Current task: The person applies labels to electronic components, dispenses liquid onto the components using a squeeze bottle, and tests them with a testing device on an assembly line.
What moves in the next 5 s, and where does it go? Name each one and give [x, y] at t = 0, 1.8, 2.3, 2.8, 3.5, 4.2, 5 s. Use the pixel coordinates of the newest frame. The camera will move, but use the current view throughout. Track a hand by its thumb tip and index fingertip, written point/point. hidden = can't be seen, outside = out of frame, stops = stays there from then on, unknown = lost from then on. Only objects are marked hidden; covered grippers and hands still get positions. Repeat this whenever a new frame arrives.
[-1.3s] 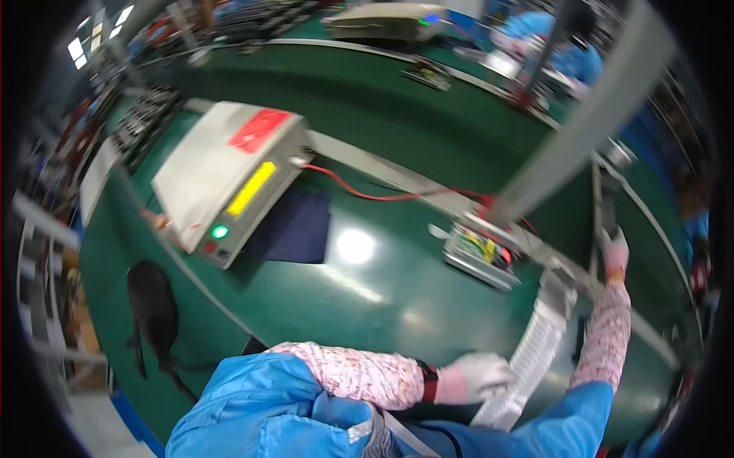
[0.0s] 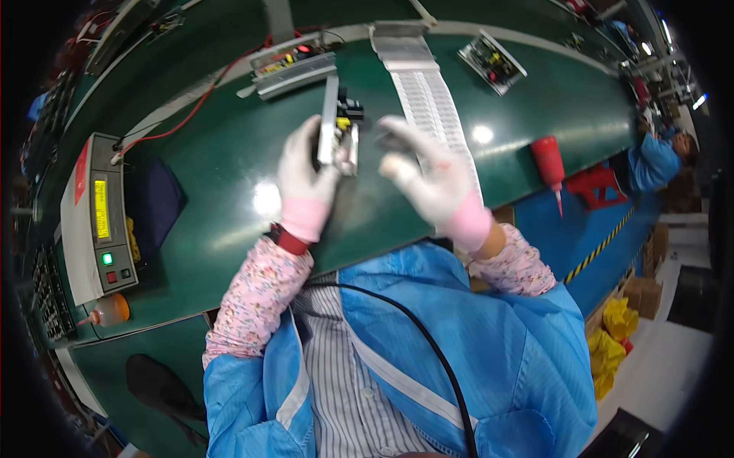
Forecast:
circuit board on aluminium heat sink: [342, 126] [319, 126] [319, 126] [336, 132] [339, 132] [331, 134] [339, 129]
small white barcode label: hidden [469, 211] [493, 198] [329, 111] [330, 111] hidden hidden
right hand: [393, 166]/[386, 124] [484, 223]/[482, 207] [508, 208]/[500, 202] [347, 97]/[351, 101] [341, 95]/[347, 102] [344, 131]/[322, 107] [373, 119]/[373, 97]

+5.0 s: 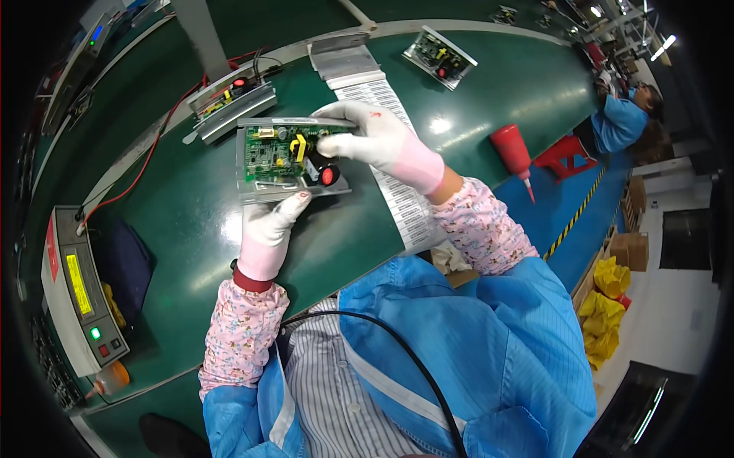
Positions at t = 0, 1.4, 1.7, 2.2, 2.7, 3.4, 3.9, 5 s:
circuit board on aluminium heat sink: [291, 159] [296, 150] [299, 151] [286, 147] [280, 148] [272, 150] [278, 182] [273, 174]
red squeeze bottle: [513, 152] [369, 170] [367, 166] [429, 119] [395, 157] [394, 139] [469, 132] [450, 130]
left hand: [300, 200]/[292, 171] [302, 192]/[295, 168] [306, 191]/[297, 168] [303, 187]/[283, 156] [282, 179]/[279, 153] [266, 191]/[263, 151] [301, 231]/[249, 136] [279, 220]/[282, 167]
right hand: [323, 149]/[320, 122] [340, 210]/[376, 112] [338, 203]/[370, 116] [470, 123]/[417, 93] [375, 180]/[414, 116] [417, 143]/[401, 112] [463, 147]/[468, 95] [416, 139]/[460, 97]

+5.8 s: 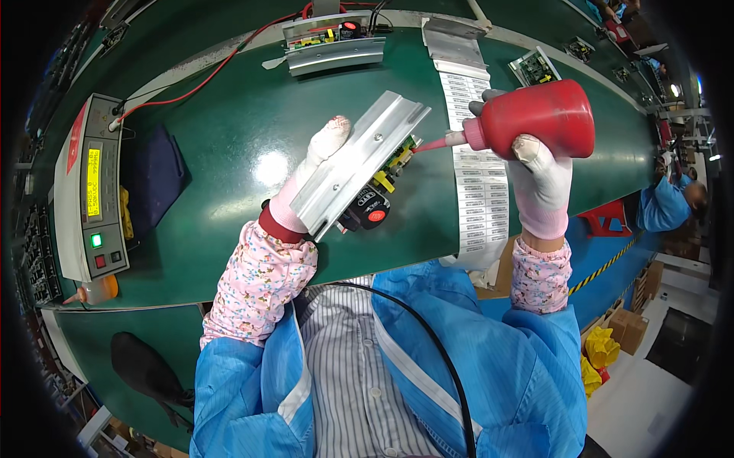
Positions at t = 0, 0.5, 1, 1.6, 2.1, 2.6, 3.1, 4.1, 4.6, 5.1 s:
circuit board on aluminium heat sink: [362, 167] [370, 176] [344, 118] [343, 108] [352, 120] [363, 156] [363, 156] [363, 156] [364, 146] [354, 117]
circuit board on aluminium heat sink: [331, 41] [331, 41] [331, 41] [331, 41] [331, 41] [331, 41] [359, 27] [217, 20] [197, 27] [197, 27]
red squeeze bottle: [534, 120] [539, 118] [559, 134] [524, 179] [583, 170] [577, 192] [579, 203] stops
black test lead with clip: [374, 19] [374, 19] [374, 19] [374, 19] [374, 19] [374, 19] [376, 16] [403, 78] [409, 71] [408, 91]
left hand: [325, 120]/[385, 136] [352, 139]/[386, 154] [304, 111]/[360, 92] [311, 114]/[337, 88] [318, 140]/[341, 117] [338, 183]/[354, 190] [356, 52]/[353, 23] [233, 29]/[226, 6] [360, 183]/[359, 168] [359, 148]/[361, 138]
right hand: [515, 143]/[521, 94] [514, 137]/[528, 99] [546, 134]/[544, 109] [477, 194]/[542, 147] [588, 171]/[579, 160] [564, 179]/[592, 162] [368, 28]/[382, 31] [394, 86]/[396, 84] [401, 84]/[405, 87] [398, 101]/[404, 103]

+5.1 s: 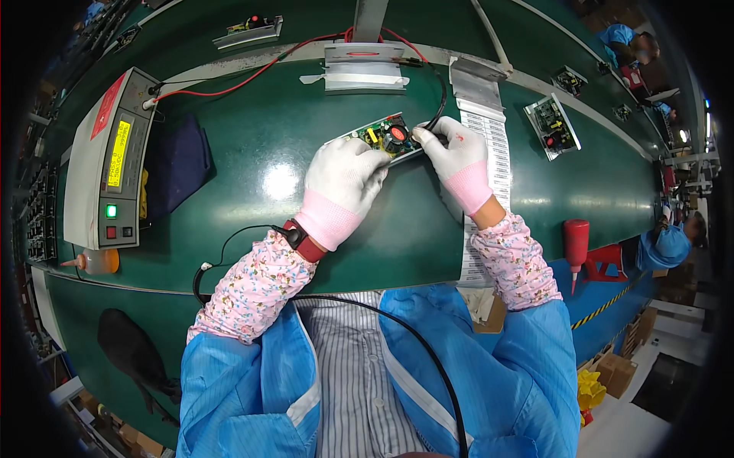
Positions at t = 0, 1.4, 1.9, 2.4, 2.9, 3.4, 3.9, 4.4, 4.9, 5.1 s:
circuit board on aluminium heat sink: [378, 142] [366, 66] [352, 88] stops
black test lead with clip: [430, 124] hidden [415, 57] hidden hidden hidden hidden hidden hidden hidden
left hand: [380, 171]/[383, 162] [346, 78]/[348, 59] [119, 215]/[100, 205] [259, 186]/[262, 158] [286, 157]/[304, 152] [207, 120]/[202, 113] [169, 183]/[166, 157] [178, 207]/[212, 165] [241, 137]/[280, 113] [222, 160]/[265, 137]
right hand: [420, 132]/[424, 135] [430, 145]/[427, 135] [440, 151]/[437, 138] [366, 184]/[364, 146] [314, 198]/[281, 156] [490, 450]/[457, 451] [653, 307]/[673, 282] [375, 239]/[323, 229] [275, 142]/[277, 118] [289, 104]/[291, 97]

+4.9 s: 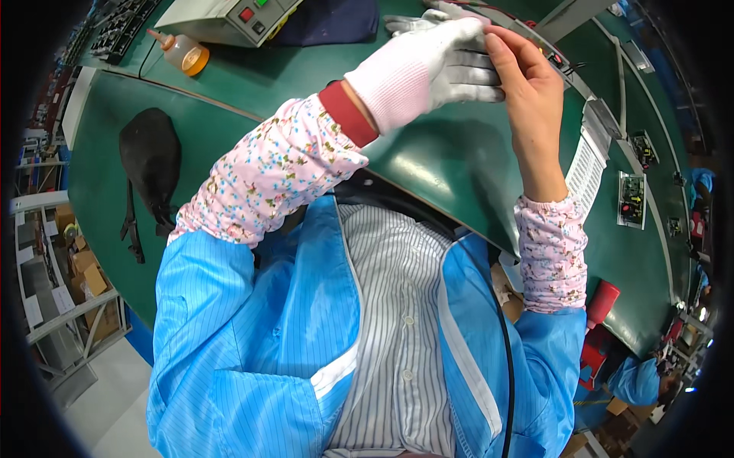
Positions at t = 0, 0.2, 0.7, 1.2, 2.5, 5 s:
left hand: [477, 18]/[505, 30] [470, 15]/[512, 31] [409, 41]/[424, 34] [438, 43]/[458, 45] [389, 187]/[393, 173] [281, 356]/[314, 404]
right hand: [488, 44]/[491, 32] [506, 32]/[501, 31] [514, 81]/[523, 63] [403, 71]/[411, 62] [389, 244]/[382, 242] unknown

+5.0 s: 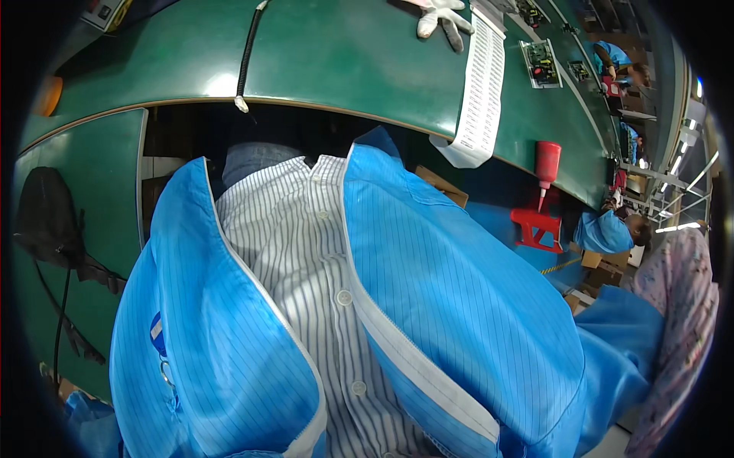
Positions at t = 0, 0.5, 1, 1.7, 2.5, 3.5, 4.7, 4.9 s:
black pouch with strap: [48, 218] [48, 218] [48, 218] [62, 237] [28, 248] stops
left hand: [241, 372]/[334, 415] [181, 381]/[236, 426] outside [43, 236]/[31, 244] [383, 7]/outside [355, 1]/outside outside outside

